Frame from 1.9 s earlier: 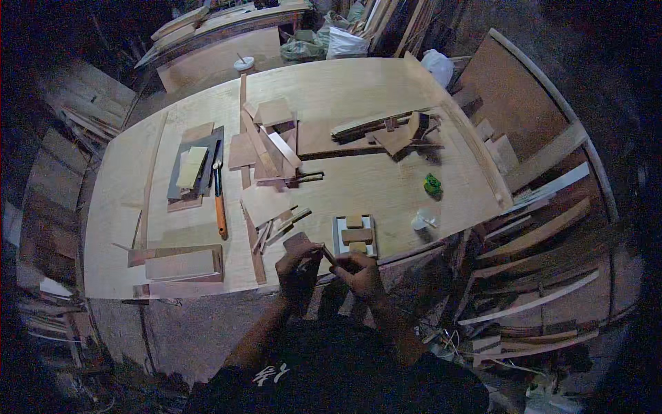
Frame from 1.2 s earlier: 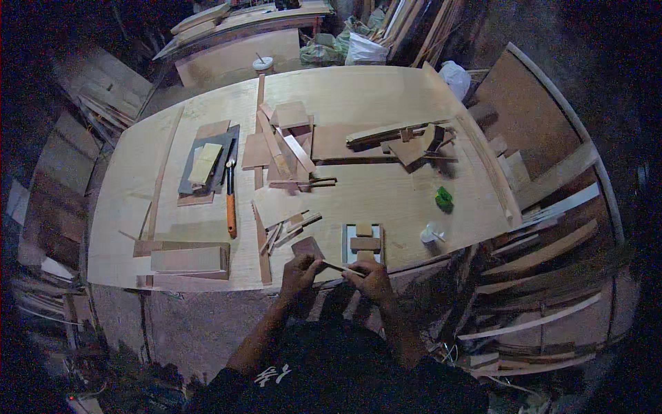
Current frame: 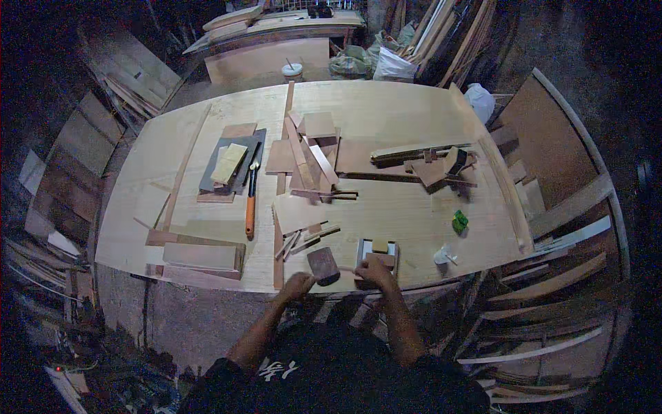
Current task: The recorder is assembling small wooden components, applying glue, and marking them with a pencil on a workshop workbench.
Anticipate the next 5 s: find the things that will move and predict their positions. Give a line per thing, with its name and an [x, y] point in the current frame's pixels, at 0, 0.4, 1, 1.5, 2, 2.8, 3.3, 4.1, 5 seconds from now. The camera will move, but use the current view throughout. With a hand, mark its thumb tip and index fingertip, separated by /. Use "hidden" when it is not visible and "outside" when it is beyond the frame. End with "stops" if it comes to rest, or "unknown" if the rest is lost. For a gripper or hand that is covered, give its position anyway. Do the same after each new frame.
thin wooden stick: [348, 270] [361, 220] stops
thin wooden stick: [304, 245] [308, 241] [348, 259] [347, 263] [340, 260] [332, 257] [328, 266] [334, 272] [335, 274]
left hand: [316, 281]/[313, 283] [303, 246]/[299, 242] [337, 272]/[337, 266] [334, 278]/[337, 270] [320, 268]/[327, 265] [321, 255]/[319, 247] [323, 278]/[319, 257] [327, 282]/[324, 256] [325, 286]/[325, 260]
right hand: [354, 276]/[359, 274] [353, 264]/[364, 244] [358, 256]/[359, 246] [356, 258]/[361, 249] [364, 257]/[367, 252] [329, 278]/[330, 275] [326, 271]/[331, 261] [331, 278]/[333, 270] [334, 278]/[338, 271]

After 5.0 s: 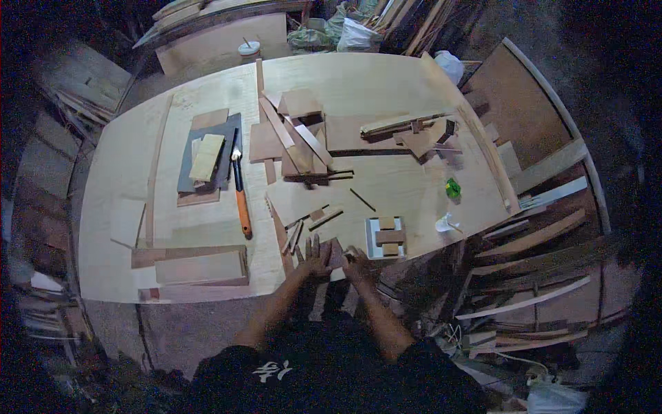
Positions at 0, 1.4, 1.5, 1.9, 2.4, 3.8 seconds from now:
thin wooden stick: [349, 257] [340, 254] [345, 252] [361, 232] [382, 227] [368, 199]
right hand: [346, 260]/[349, 253] [338, 255]/[341, 250] [341, 254]/[345, 248] [345, 232]/[351, 230] [387, 231]/[384, 226] [350, 213]/[350, 205]

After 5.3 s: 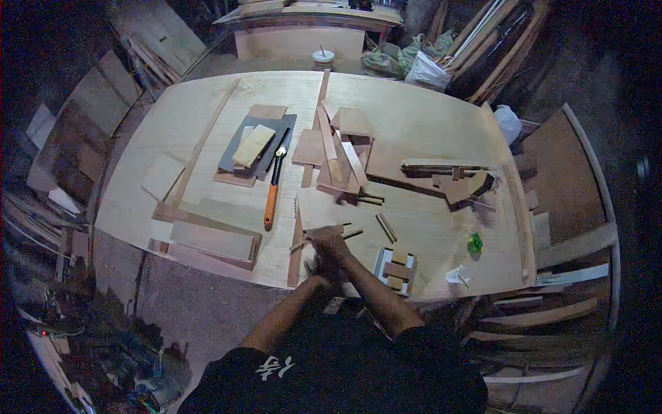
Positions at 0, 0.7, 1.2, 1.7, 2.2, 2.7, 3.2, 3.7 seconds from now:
thin wooden stick: [309, 242] [361, 238] [357, 251] [350, 268] [345, 266] [351, 263] [343, 271] [345, 258]
left hand: [353, 274]/[346, 250] [341, 286]/[339, 261] stops
right hand: [313, 249]/[310, 241] [367, 234]/[372, 221] [357, 251]/[359, 244] [345, 273]/[349, 262] [344, 270]/[344, 259] [347, 267]/[350, 262] [341, 272]/[345, 267] [344, 266]/[348, 257]

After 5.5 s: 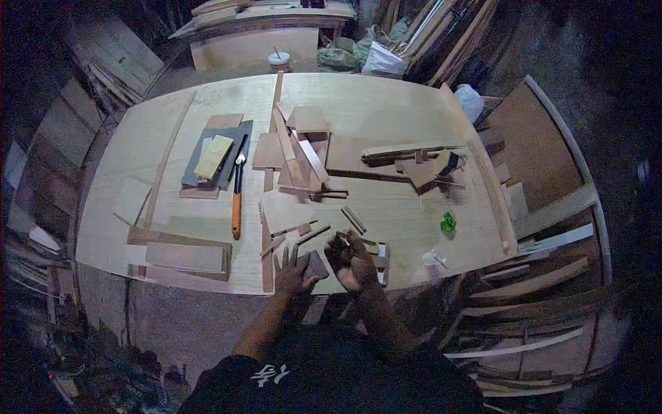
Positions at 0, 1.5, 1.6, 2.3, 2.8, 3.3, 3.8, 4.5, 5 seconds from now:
thin wooden stick: [272, 247] [326, 216] [332, 218] [338, 246] [344, 255] [333, 282] [356, 280] [347, 238] [347, 238]
reddish-brown sandpaper piece: hidden [313, 267] [314, 267] [315, 267] [312, 264] [290, 254] stops
right hand: [352, 236]/[346, 237] [321, 229]/[316, 221] [327, 231]/[322, 224] [342, 255]/[334, 249] [333, 263]/[330, 265] [341, 288]/[347, 287] [367, 271]/[369, 267] [392, 264]/[393, 261] [389, 264]/[391, 261]

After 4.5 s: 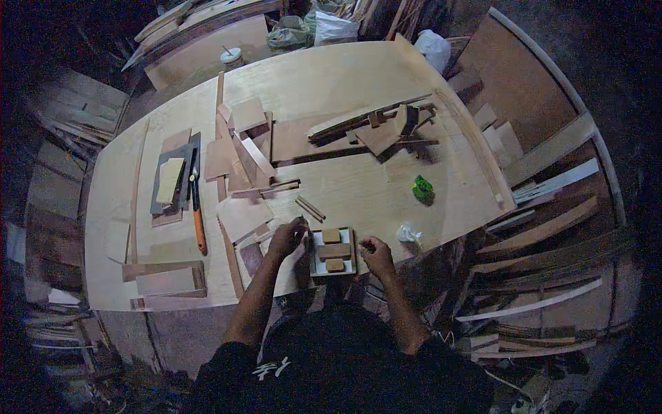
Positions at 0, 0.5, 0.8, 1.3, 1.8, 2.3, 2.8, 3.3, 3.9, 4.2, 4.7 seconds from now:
thin wooden stick: [307, 230] [308, 229] [308, 233] [310, 236] [310, 241] [311, 240] [308, 241] [286, 231] [304, 232] [311, 236] [309, 239]
left hand: [304, 230]/[305, 225] [305, 233]/[306, 226] [306, 236]/[306, 230] [306, 237]/[307, 230] [309, 234]/[305, 230] [314, 230]/[313, 232] [311, 238]/[311, 242] [289, 230]/[293, 232] [309, 234]/[308, 223] [309, 230]/[312, 225] [306, 229]/[308, 226]
right hand: [360, 248]/[363, 244] [357, 249]/[359, 245] [357, 249]/[359, 244] [357, 251]/[359, 246] [330, 240]/[332, 233] [328, 229]/[325, 217] [318, 231]/[314, 224] [317, 229]/[314, 224] [314, 232]/[314, 229] [318, 230]/[320, 228] [313, 228]/[318, 229]

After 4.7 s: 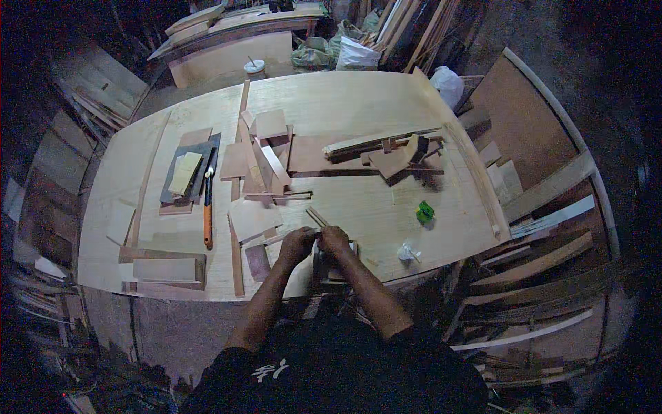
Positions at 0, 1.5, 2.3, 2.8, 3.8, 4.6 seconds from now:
thin wooden stick: [316, 248] [314, 247] [314, 239] [363, 222] [276, 262] [287, 266]
reddish-brown sandpaper piece: [258, 263] [258, 263] [258, 263] [261, 266] [267, 273] [269, 272]
left hand: [315, 238]/[317, 235] [313, 237]/[317, 234] [314, 225]/[315, 227] [278, 241]/[273, 232] [273, 277]/[265, 260] [280, 284]/[262, 257]
right hand: [320, 239]/[325, 240] [320, 244]/[321, 241] [317, 243]/[316, 246] [349, 230]/[349, 229] [274, 272]/[274, 260] [282, 271]/[283, 263]

